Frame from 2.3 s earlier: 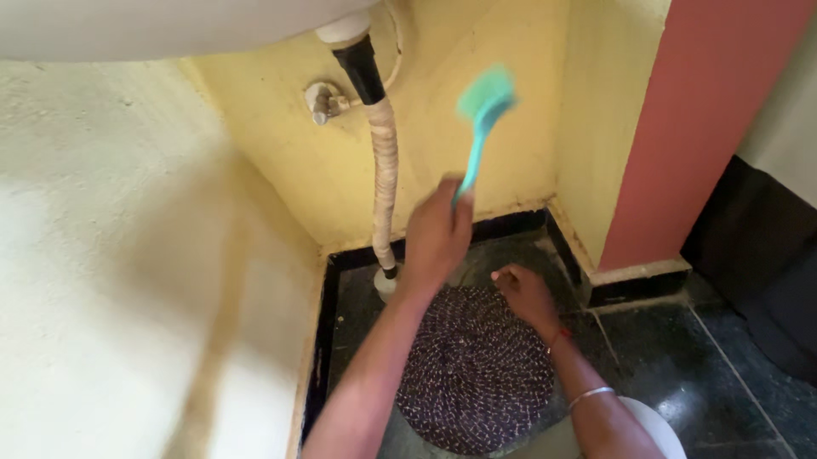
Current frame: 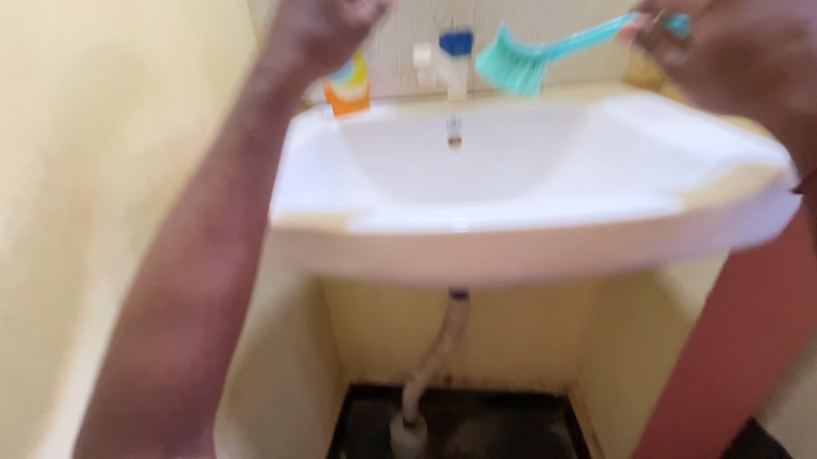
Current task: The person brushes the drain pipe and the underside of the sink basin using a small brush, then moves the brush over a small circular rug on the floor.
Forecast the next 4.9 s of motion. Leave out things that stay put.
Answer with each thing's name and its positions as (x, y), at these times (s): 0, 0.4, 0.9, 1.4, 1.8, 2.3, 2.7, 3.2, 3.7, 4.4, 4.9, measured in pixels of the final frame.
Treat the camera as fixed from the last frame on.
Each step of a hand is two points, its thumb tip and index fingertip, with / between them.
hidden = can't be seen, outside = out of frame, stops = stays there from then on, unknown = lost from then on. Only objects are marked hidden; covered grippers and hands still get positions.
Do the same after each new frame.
teal scrub brush: (568, 46) (475, 104) (451, 139) (455, 117) (454, 114) (448, 105) (445, 94) (448, 95) (450, 103) (453, 105) (459, 106)
left hand: (402, 8)/outside (449, 9)/outside (445, 29)/(450, 7) (451, 33)/(448, 24) (465, 32)/(447, 32) (466, 25)/(441, 36) (466, 30)/(443, 33) (462, 36)/(437, 36) (464, 33)/(445, 21) (452, 34)/(445, 4) (452, 33)/(441, 4)
right hand: (610, 33)/(623, 28) (511, 68)/(518, 65) (482, 109)/(491, 107) (487, 96)/(503, 103) (490, 94)/(505, 101) (492, 87)/(503, 98) (485, 82)/(492, 90) (518, 99)/(503, 105) (516, 103)/(504, 121) (524, 105)/(514, 124) (526, 105)/(523, 125)

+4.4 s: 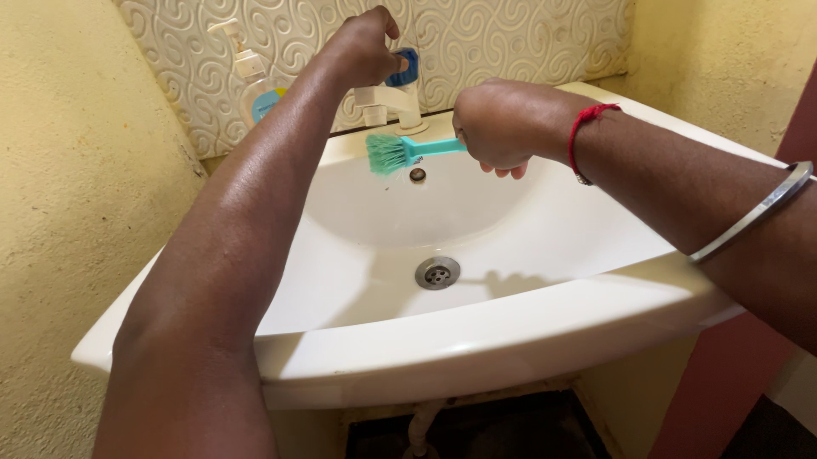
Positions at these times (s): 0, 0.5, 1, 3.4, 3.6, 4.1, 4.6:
teal scrub brush: (421, 149) (429, 151) (431, 159) outside (799, 434) (605, 356) (555, 319)
left hand: (403, 67)/(390, 36) (403, 66)/(387, 37) (390, 34)/(368, 22) outside outside outside outside
right hand: (499, 141)/(490, 160) (503, 142)/(501, 162) (502, 138)/(505, 156) outside outside (608, 407)/(591, 385) (541, 349)/(527, 340)

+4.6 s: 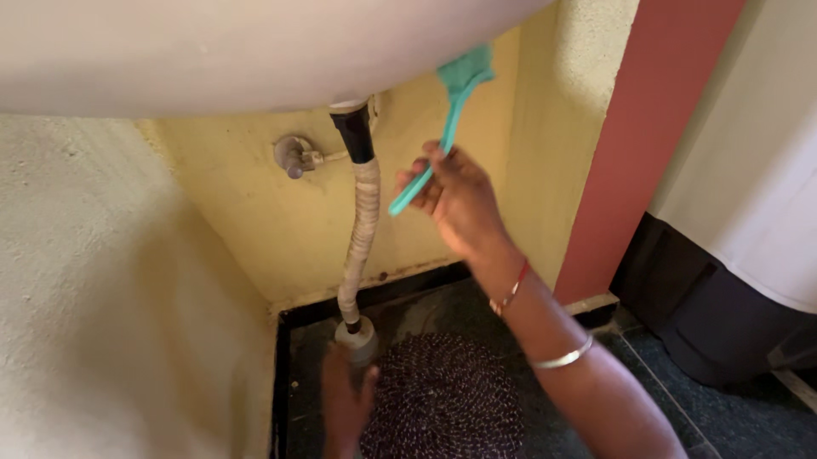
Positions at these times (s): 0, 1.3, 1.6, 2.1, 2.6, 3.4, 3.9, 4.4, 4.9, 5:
teal scrub brush: (452, 121) (437, 233) (418, 211) (386, 119) (399, 118) (436, 118) (433, 117) (356, 140) (305, 140) (310, 143)
left hand: (369, 363)/(342, 341) (354, 351)/(307, 318) (351, 350)/(304, 321) (348, 348)/(302, 323) (344, 348)/(301, 326) (341, 345)/(297, 324) (340, 343)/(296, 324) (333, 343)/(290, 325) (325, 341)/(284, 325) (325, 341)/(284, 325)
right hand: (439, 154)/(427, 153) (463, 228)/(462, 221) (442, 208)/(446, 200) (434, 145)/(427, 139) (442, 149)/(444, 147) (458, 151)/(458, 143) (454, 151)/(455, 144) (398, 179)/(401, 171) (351, 182)/(359, 172) (355, 181)/(367, 175)

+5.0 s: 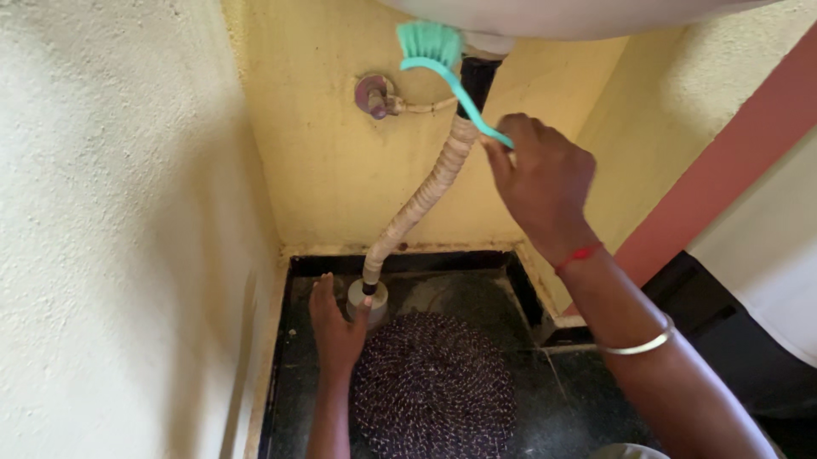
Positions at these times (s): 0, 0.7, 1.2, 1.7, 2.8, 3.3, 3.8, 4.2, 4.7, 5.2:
teal scrub brush: (457, 89) (450, 115) (442, 84) (437, 69) (443, 71) (478, 95) (429, 70) (450, 93) (448, 91) (410, 97)
left hand: (368, 299)/(327, 274) (364, 299)/(341, 279) (360, 297)/(343, 280) (356, 300)/(343, 284) (351, 305)/(340, 293) (354, 305)/(337, 287) (354, 307)/(338, 286) (421, 237)/(423, 222) (480, 125)/(485, 131) (446, 135)/(442, 140)
right hand: (489, 140)/(506, 136) (482, 173)/(481, 154) (476, 143)/(472, 127) (462, 112)/(478, 115) (476, 127)/(483, 117) (512, 162)/(520, 151) (460, 133)/(462, 107) (480, 166)/(480, 136) (481, 150)/(482, 137) (499, 228)/(513, 198)

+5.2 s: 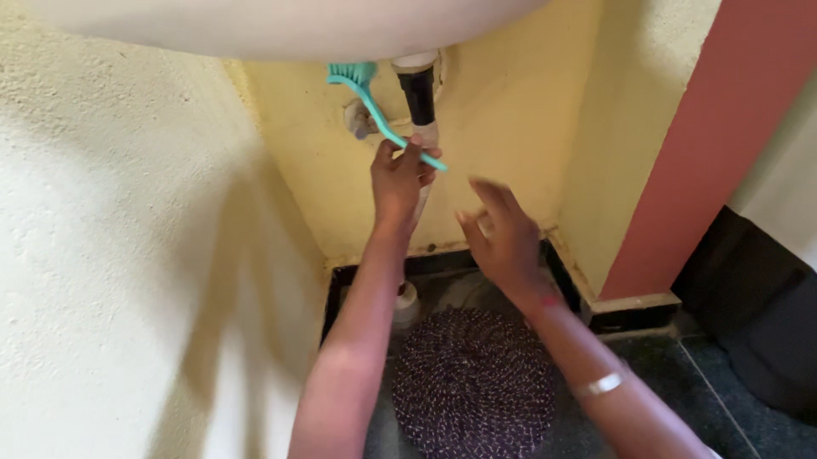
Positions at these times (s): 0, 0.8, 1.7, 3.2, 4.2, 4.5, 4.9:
teal scrub brush: (377, 115) (410, 94) (335, 108) (424, 292) (310, 207) (233, 114) (256, 112)
left hand: (414, 141)/(414, 145) (390, 142)/(383, 137) (339, 154)/(334, 149) (413, 324)/(412, 300) (325, 250)/(319, 241) (280, 148)/(288, 146) (314, 135)/(323, 138)
right hand: (462, 216)/(472, 187) (509, 323)/(515, 325) (509, 333)/(518, 334) (508, 340)/(514, 339) (499, 343)/(501, 341) (501, 344)/(502, 344) (498, 349)/(504, 349)

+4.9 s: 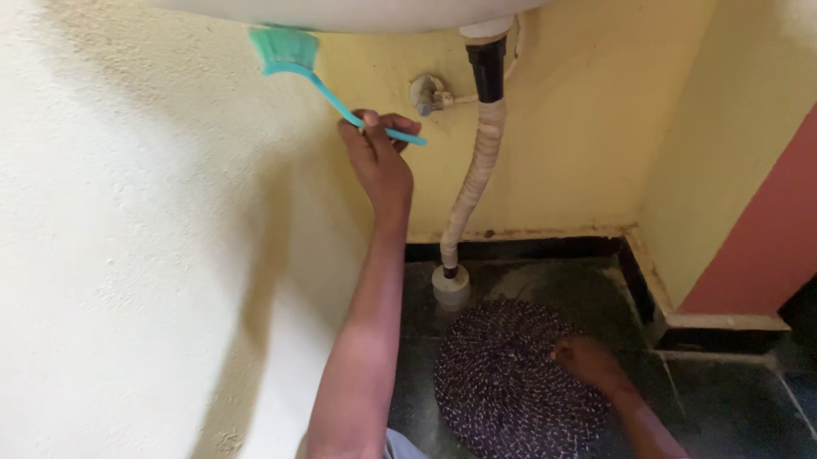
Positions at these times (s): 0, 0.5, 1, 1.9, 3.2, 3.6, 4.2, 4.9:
teal scrub brush: (325, 92) (513, 100) (607, 91) (642, 257) (737, 247) (625, 218) outside (675, 158)
left hand: (380, 117)/(388, 120) (494, 151)/(485, 146) (568, 149)/(571, 125) (607, 309)/(610, 280) (679, 360)/(685, 341) outside (536, 382)/(529, 354) (474, 350)/(462, 348)
right hand: (553, 356)/(560, 356) (552, 358)/(557, 357) (562, 315)/(558, 310) (609, 280)/(597, 268) (739, 269)/(716, 255) (633, 240)/(619, 235) outside/(807, 273) (696, 197)/(663, 177)

